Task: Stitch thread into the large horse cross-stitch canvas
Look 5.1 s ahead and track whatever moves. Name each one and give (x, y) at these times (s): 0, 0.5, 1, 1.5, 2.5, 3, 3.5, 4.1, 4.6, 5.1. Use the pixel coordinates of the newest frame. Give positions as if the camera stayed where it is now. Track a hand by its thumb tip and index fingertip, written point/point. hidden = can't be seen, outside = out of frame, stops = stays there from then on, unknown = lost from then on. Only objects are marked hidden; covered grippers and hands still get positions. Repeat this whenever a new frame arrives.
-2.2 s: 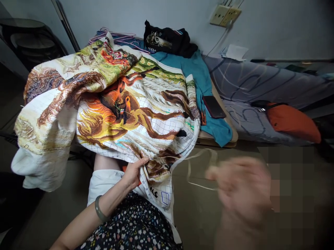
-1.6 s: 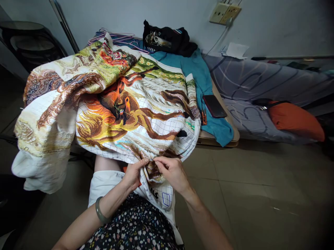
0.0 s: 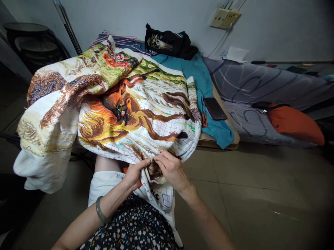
needle with beige thread: (153, 161) (161, 171) (156, 166) (153, 163) (153, 161) (150, 167) (151, 165) (154, 163) stops
right hand: (159, 159)/(153, 161) (168, 178)/(160, 181) unknown

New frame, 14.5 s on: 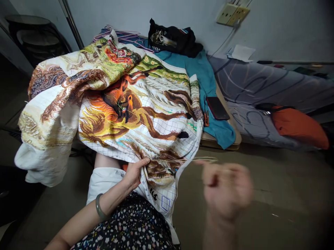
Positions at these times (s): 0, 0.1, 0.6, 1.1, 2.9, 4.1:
needle with beige thread: (157, 162) (159, 162) (152, 160) (153, 156) (174, 178) (155, 164)

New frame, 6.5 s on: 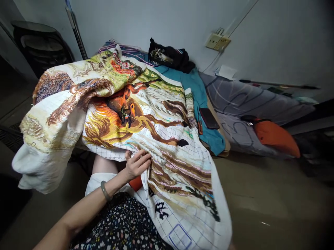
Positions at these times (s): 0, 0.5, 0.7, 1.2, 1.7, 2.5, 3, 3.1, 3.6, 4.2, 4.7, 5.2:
needle with beige thread: hidden hidden (165, 120) (148, 137) (148, 137) stops
left hand: (146, 163)/(150, 163) (144, 147)/(147, 137) (145, 141)/(150, 129) (145, 138)/(150, 126) (143, 139)/(149, 128) stops

